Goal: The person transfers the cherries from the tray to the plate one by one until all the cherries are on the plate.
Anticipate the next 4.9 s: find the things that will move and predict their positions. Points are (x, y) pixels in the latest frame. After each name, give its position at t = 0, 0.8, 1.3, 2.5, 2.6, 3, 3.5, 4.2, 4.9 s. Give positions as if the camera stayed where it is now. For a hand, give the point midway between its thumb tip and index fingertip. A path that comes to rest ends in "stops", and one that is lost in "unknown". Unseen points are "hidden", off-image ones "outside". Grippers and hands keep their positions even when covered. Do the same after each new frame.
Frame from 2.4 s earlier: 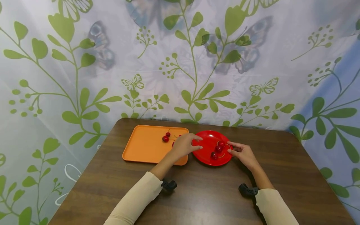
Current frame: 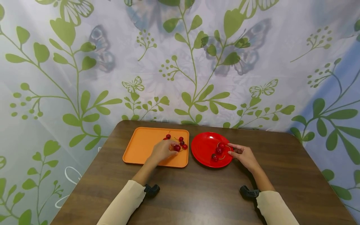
large dark red cherry: (177, 148) (177, 149) (178, 150) (180, 145) (180, 145) (182, 144) (188, 144) (195, 146) (203, 151)
left hand: (181, 149) (181, 151) (181, 152) (183, 147) (184, 147) (186, 145) (192, 146) (200, 148) (207, 153)

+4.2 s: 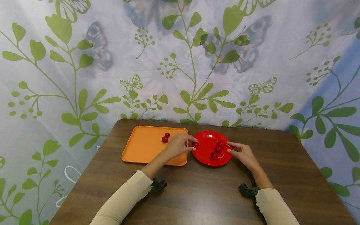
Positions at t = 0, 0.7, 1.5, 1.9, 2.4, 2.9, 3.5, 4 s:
large dark red cherry: (195, 144) (202, 150) (206, 153) stops
left hand: (199, 147) (207, 151) (211, 155) (211, 156) (211, 156) (210, 153) (199, 149) (192, 145)

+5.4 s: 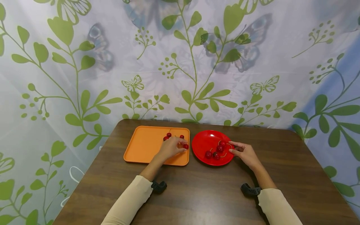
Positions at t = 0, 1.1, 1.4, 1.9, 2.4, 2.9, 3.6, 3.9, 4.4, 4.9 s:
small red cherry: (186, 146) (186, 149) (185, 149) (186, 150) (185, 149) (185, 147) (187, 144) (191, 144) (196, 143) (200, 148)
left hand: (189, 147) (188, 150) (189, 151) (189, 152) (188, 150) (188, 148) (190, 146) (195, 146) (201, 145) (205, 150)

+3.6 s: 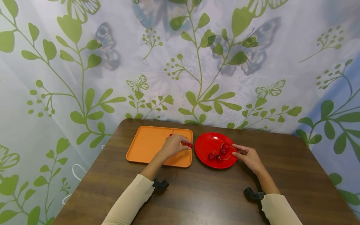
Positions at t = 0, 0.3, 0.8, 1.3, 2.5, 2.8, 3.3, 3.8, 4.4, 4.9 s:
small red cherry: (190, 146) (194, 146) (200, 145) (203, 149) (209, 154) stops
left hand: (194, 147) (198, 147) (204, 147) (208, 152) (214, 157) (214, 155) (209, 149) (201, 145) (188, 141) (181, 138)

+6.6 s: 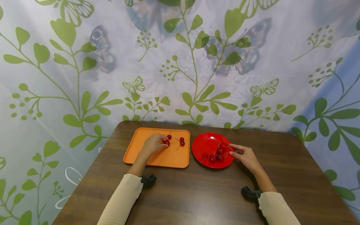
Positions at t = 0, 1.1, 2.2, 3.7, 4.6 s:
large dark red cherry: (167, 142) (166, 142) (172, 138) (188, 144) (197, 148)
left hand: (171, 144) (170, 142) (175, 139) (192, 146) (203, 150)

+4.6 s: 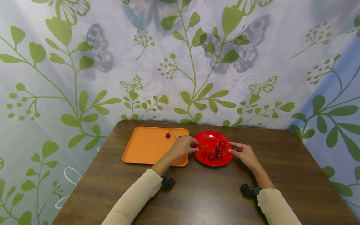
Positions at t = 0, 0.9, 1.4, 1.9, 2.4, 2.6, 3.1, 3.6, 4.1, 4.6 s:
large dark red cherry: (196, 147) (200, 149) (202, 151) stops
left hand: (201, 149) (205, 151) (207, 152) (206, 151) (202, 147) (200, 145) (193, 142) (187, 140) (180, 135) (174, 135)

